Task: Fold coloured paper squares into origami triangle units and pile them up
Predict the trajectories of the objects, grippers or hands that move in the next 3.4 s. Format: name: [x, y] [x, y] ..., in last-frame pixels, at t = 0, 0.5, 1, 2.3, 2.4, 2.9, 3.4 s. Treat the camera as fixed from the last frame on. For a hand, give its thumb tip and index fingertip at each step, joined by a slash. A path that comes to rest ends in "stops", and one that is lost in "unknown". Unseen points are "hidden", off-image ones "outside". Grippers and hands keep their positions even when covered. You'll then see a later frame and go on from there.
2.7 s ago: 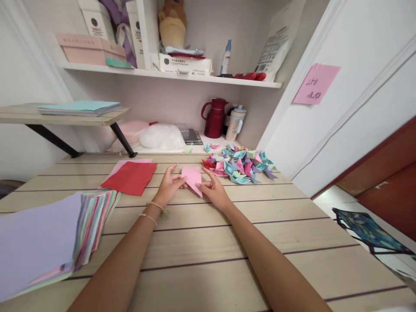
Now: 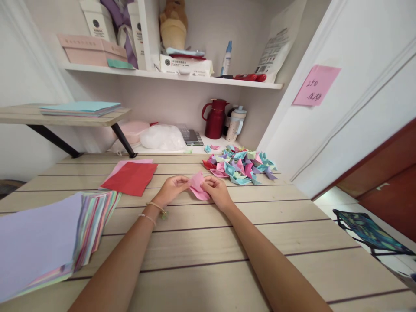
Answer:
left hand: [192, 185]/[192, 184] [193, 186]/[192, 185] [192, 182]/[194, 184] [190, 180]/[189, 178] stops

